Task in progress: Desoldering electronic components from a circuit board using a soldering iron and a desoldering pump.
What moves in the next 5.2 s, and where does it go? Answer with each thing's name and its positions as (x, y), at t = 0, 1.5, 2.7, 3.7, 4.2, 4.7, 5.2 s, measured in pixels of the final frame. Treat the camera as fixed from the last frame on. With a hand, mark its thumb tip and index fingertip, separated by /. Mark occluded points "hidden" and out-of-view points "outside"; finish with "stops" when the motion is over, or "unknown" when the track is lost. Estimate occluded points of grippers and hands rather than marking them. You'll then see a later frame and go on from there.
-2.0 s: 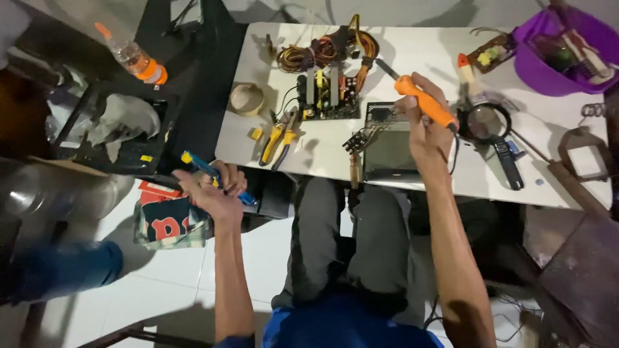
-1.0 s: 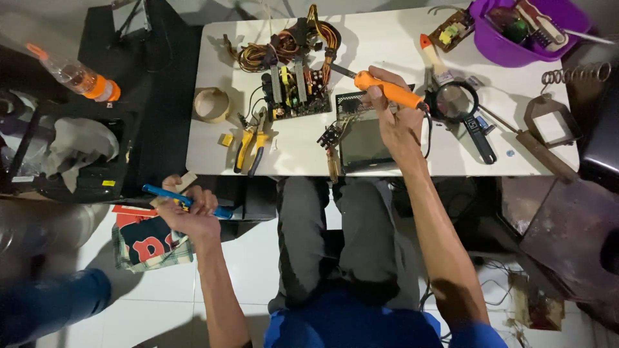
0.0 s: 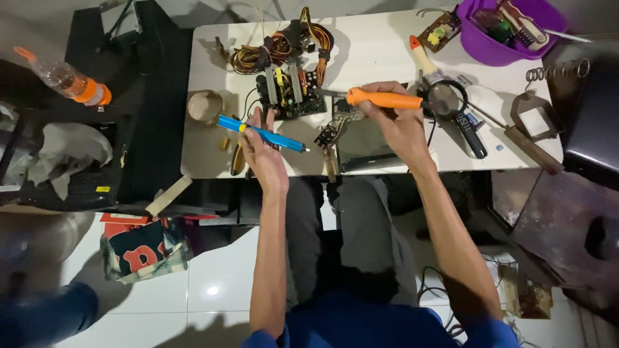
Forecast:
blue desoldering pump: (262, 134) (286, 145) (295, 146) stops
left hand: (248, 129)/(254, 119) (305, 142)/(302, 139) (311, 149)/(309, 155) (310, 146)/(306, 157) (311, 145)/(310, 152) stops
right hand: (360, 101)/(362, 91) (358, 106)/(362, 120) stops

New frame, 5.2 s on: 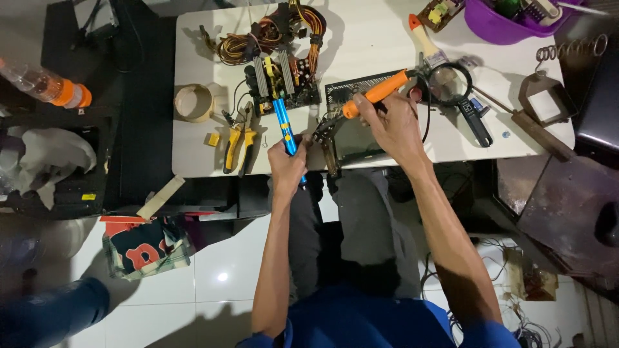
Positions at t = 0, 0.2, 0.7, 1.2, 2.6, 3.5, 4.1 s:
blue desoldering pump: (288, 140) (289, 140) (290, 141) (289, 141) (258, 144) (263, 144) (266, 146)
left hand: (306, 139)/(306, 147) (306, 138)/(305, 148) (305, 140)/(304, 150) (304, 142)/(305, 147) (244, 134)/(257, 134) (261, 145)/(254, 140) (265, 146)/(257, 141)

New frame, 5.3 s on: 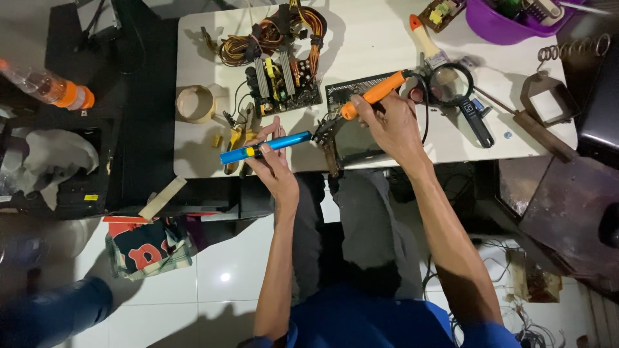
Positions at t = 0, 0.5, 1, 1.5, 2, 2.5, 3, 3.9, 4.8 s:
blue desoldering pump: (266, 147) (267, 147) (200, 208) (197, 239) (199, 231) (200, 214) (219, 181) (270, 145) (272, 151)
left hand: (267, 149)/(262, 144) (263, 145)/(259, 140) (162, 221)/(193, 210) (160, 242)/(195, 231) (177, 228)/(185, 221) (197, 199)/(174, 204) (213, 181)/(206, 168) (274, 148)/(262, 139) (276, 153)/(263, 145)
right hand: (354, 104)/(357, 111) (352, 105)/(358, 115) (360, 101)/(365, 123) (358, 102)/(362, 121) (356, 104)/(363, 118) (355, 103)/(360, 116) (354, 103)/(360, 118) (352, 101)/(357, 114) (352, 101)/(357, 113)

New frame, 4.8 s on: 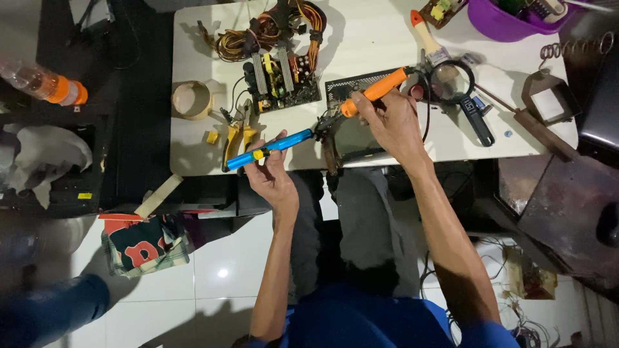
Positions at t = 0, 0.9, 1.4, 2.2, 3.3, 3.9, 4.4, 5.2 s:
orange soldering iron: (368, 95) (368, 94) (369, 94) (390, 88) (382, 93) (378, 91) stops
blue desoldering pump: (271, 149) (270, 149) (270, 148) (191, 206) (190, 211) (258, 146) (272, 153) (293, 146)
left hand: (275, 151)/(262, 143) (273, 152)/(263, 144) (273, 152)/(263, 144) (173, 220)/(178, 202) (159, 218)/(193, 212) (245, 149)/(240, 140) (268, 137)/(264, 136) (301, 138)/(303, 146)
right hand: (353, 98)/(358, 111) (352, 98)/(357, 110) (352, 98)/(358, 112) (380, 86)/(376, 112) (366, 91)/(374, 119) (364, 93)/(369, 118) (361, 93)/(367, 113) (359, 93)/(364, 116)

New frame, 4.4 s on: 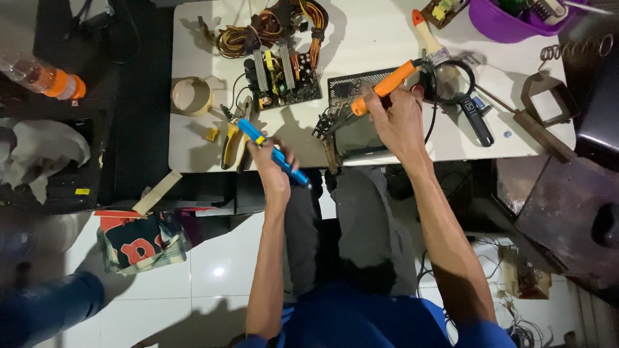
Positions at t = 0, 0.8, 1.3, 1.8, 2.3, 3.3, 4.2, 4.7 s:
blue desoldering pump: (273, 152) (294, 145) (292, 141) (292, 141) (292, 141) (292, 140) (270, 144) (243, 139)
left hand: (270, 136)/(265, 135) (302, 137)/(304, 145) (303, 127)/(302, 135) (301, 131)/(300, 136) (304, 127)/(301, 133) (302, 132)/(299, 133) (264, 132)/(259, 121) (267, 141)/(256, 141)

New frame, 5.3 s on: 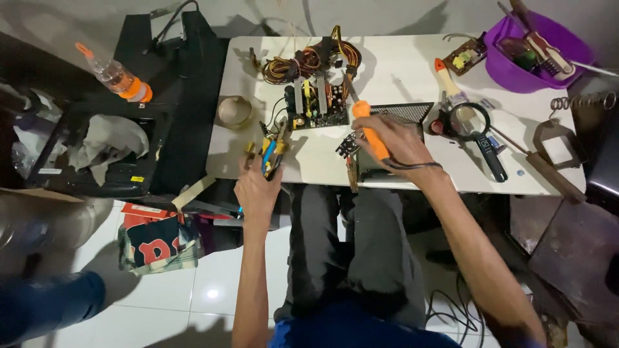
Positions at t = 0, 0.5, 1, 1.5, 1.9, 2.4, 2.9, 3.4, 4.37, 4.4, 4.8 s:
orange soldering iron: (368, 126) (342, 129) (344, 127) (346, 125) (347, 122) (349, 120) (352, 121) stops
blue desoldering pump: (262, 164) (264, 177) (277, 189) (294, 180) (296, 178) (298, 174) stops
yellow-handled pliers: (276, 145) (276, 155) (295, 165) (310, 156) (310, 153) (311, 152) (313, 152) stops
small black circuit board with wires: (347, 146) (347, 146) (339, 142) (338, 137) (339, 135) (341, 135) stops
left hand: (282, 167)/(261, 158) (276, 177)/(261, 173) (289, 187)/(279, 186) (306, 180)/(295, 177) (308, 179)/(296, 174) (306, 177)/(297, 171) (310, 180)/(299, 174) (312, 178)/(300, 173) stops
right hand: (360, 136)/(360, 124) (356, 141)/(335, 135) (352, 141)/(335, 132) (347, 140)/(340, 130) (347, 139)/(339, 127) (350, 142)/(340, 125) stops

